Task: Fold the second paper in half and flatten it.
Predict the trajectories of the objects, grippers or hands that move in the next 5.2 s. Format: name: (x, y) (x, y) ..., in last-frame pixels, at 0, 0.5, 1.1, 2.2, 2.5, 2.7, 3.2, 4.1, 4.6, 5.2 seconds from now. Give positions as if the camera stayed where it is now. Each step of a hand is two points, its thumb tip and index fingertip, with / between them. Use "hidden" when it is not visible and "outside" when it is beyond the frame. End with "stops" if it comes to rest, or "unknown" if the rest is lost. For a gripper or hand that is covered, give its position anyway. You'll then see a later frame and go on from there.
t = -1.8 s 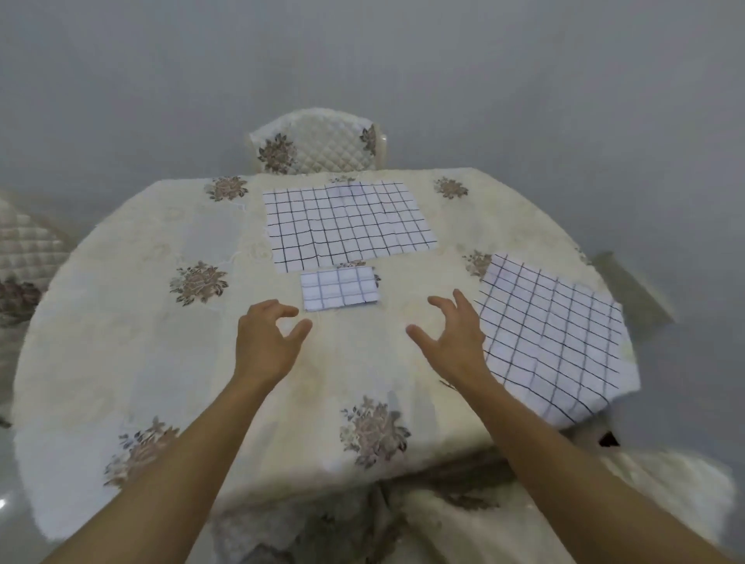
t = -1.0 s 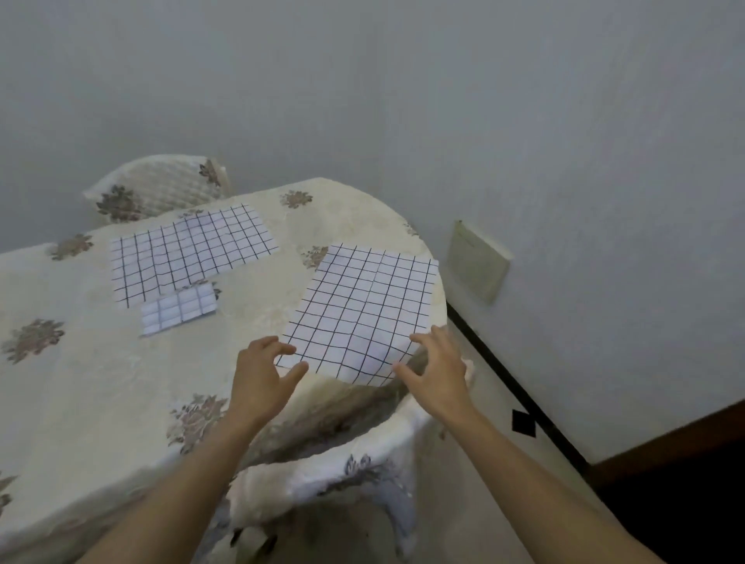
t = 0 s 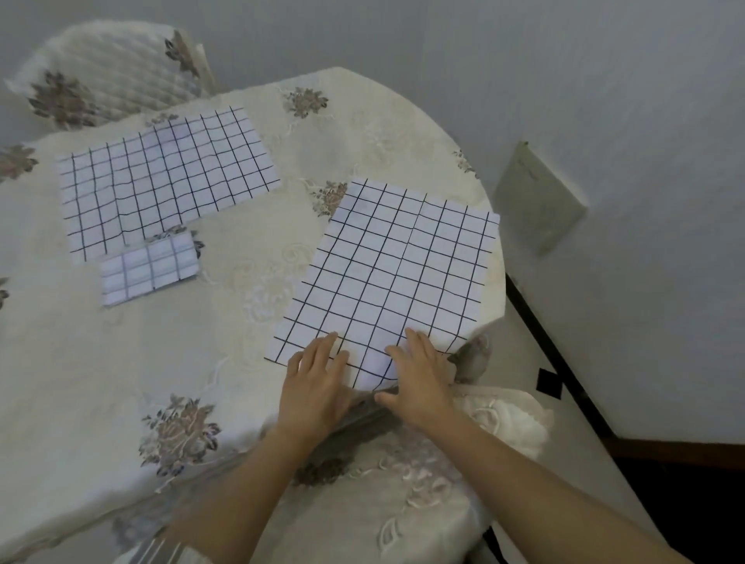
white grid-patterned paper: (390, 279) (389, 277) (395, 264) (407, 278) (409, 277) (414, 273) (424, 263) (417, 262) (421, 256) (421, 256)
left hand: (358, 404)/(340, 363) (358, 373)/(351, 371) (369, 333)/(364, 332) (294, 356)/(291, 353) (293, 337)/(291, 341) (297, 312)/(297, 316) (330, 231)/(327, 235) (361, 202)/(350, 186) (372, 213)/(355, 189) (439, 240)/(412, 215)
right hand: (373, 389)/(386, 341) (370, 389)/(384, 338) (411, 346)/(416, 324) (489, 365)/(489, 362) (501, 355)/(502, 357) (518, 339)/(515, 338) (541, 276)/(540, 270) (501, 217)/(514, 204) (507, 230)/(522, 207) (550, 237)/(553, 204)

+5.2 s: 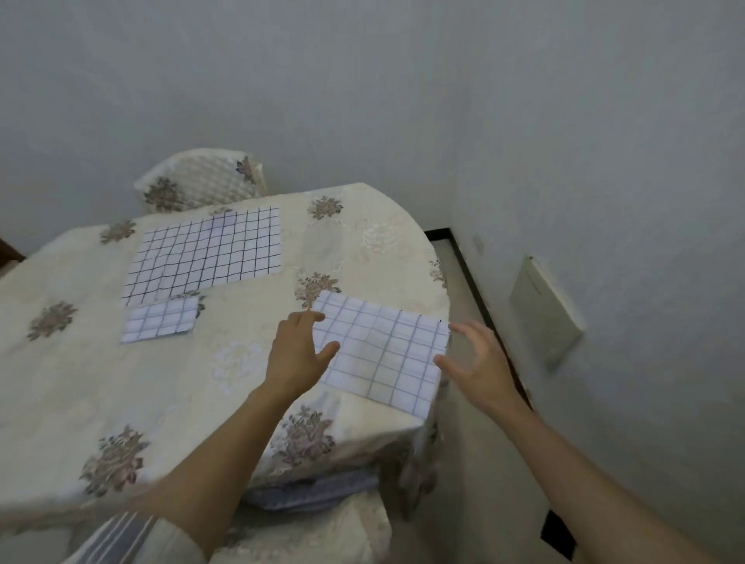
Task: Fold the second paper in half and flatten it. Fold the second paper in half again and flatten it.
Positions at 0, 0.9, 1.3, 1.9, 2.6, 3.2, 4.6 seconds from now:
white grid-patterned paper: (380, 352) (380, 352) (380, 352) (380, 352) (371, 350) (359, 342) (334, 337)
left hand: (336, 341)/(321, 316) (406, 346)/(384, 331) (428, 365)/(395, 362) (439, 420)/(396, 415) (432, 419)/(410, 396) (390, 387)/(388, 392) (299, 333)/(300, 336)
right hand: (437, 356)/(449, 326) (464, 313)/(459, 281) (467, 322)/(445, 301) (459, 340)/(433, 323) (448, 353)/(423, 333) (440, 338)/(416, 321) (381, 316)/(382, 314)

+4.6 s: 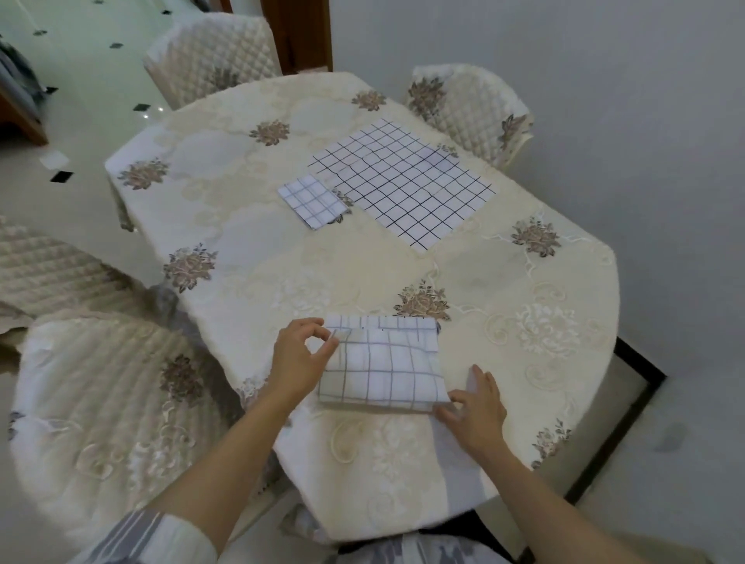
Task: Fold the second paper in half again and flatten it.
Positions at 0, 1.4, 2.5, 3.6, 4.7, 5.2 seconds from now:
white grid-patterned paper: (382, 363) (388, 357) (383, 352) (387, 356) (399, 342) (378, 358)
left hand: (338, 339)/(334, 343) (338, 391)/(332, 393) (366, 389)/(336, 347) (340, 415)/(333, 381) (383, 395)/(378, 384) (334, 405)/(334, 396)
right hand: (434, 405)/(440, 402) (443, 354)/(445, 361) (373, 381)/(392, 344) (412, 391)/(424, 352) (414, 390)/(409, 385) (414, 375)/(407, 372)

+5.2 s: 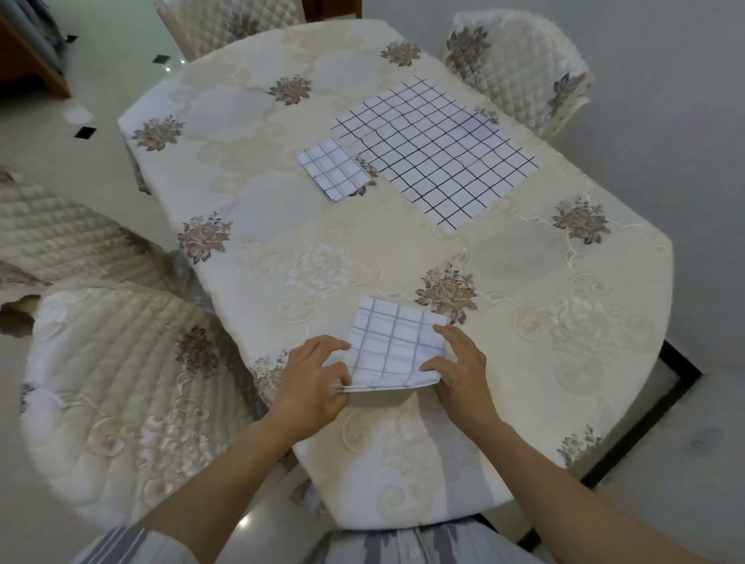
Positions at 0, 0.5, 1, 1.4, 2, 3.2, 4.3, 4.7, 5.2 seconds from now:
white grid-patterned paper: (393, 345) (386, 361) (387, 358) (387, 351) (390, 343) stops
left hand: (345, 395)/(346, 386) (350, 412)/(342, 370) (357, 406)/(347, 369) (342, 391)/(337, 374) (348, 359)/(345, 378) (361, 367)/(346, 320) (375, 377)/(377, 335) (359, 373)/(365, 350) (353, 357)/(359, 359)
right hand: (432, 368)/(425, 365) (430, 390)/(424, 386) (434, 384)/(422, 380) (430, 379)/(434, 384) (428, 366)/(435, 375) (422, 367)/(439, 322) (437, 361)/(429, 328) (435, 359)/(430, 327) (425, 371)/(421, 362)

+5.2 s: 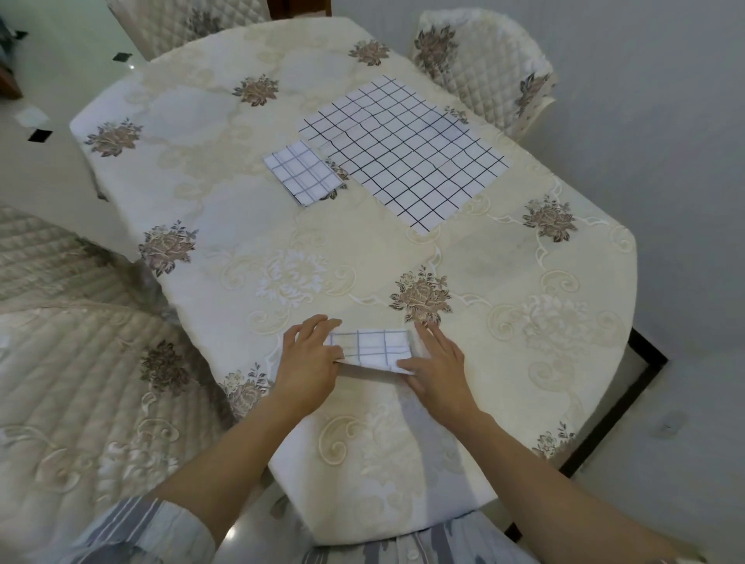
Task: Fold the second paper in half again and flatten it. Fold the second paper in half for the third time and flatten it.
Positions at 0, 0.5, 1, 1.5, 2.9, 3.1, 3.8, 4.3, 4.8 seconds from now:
white grid-patterned paper: (372, 350) (351, 382) (315, 377) (146, 396) (54, 165) (47, 150) (175, 159) (243, 199) (240, 193)
left hand: (330, 366)/(335, 369) (312, 368)/(308, 369) (239, 393)/(186, 321) outside outside/(19, 86) (14, 107)/(46, 73) (173, 131)/(191, 107) (200, 144)/(214, 127) (214, 168)/(229, 151)
right hand: (403, 376)/(398, 369) (393, 372)/(392, 376) (367, 359)/(372, 372) (200, 374)/(197, 390) (86, 169)/(79, 173) (77, 152)/(69, 158) (208, 168)/(204, 172) (278, 206)/(274, 211) (271, 219)/(290, 222)

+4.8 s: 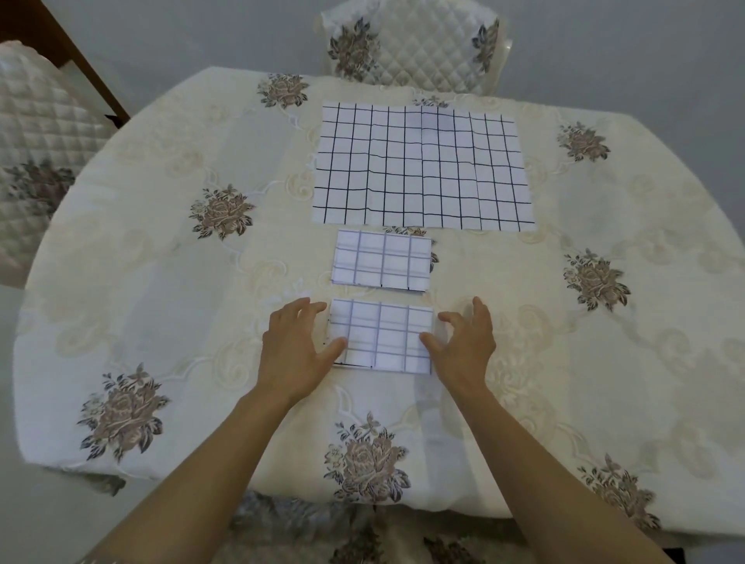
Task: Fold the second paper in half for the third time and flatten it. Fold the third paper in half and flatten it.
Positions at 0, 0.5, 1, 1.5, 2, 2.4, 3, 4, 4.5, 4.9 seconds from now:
left hand: (343, 337)/(322, 303) (355, 351)/(345, 307) (355, 352)/(336, 304) (306, 422)/(283, 344) outside outside unknown
right hand: (424, 333)/(439, 318) (415, 344)/(430, 326) (422, 345)/(450, 316) (417, 460)/(467, 395) outside outside outside outside outside outside

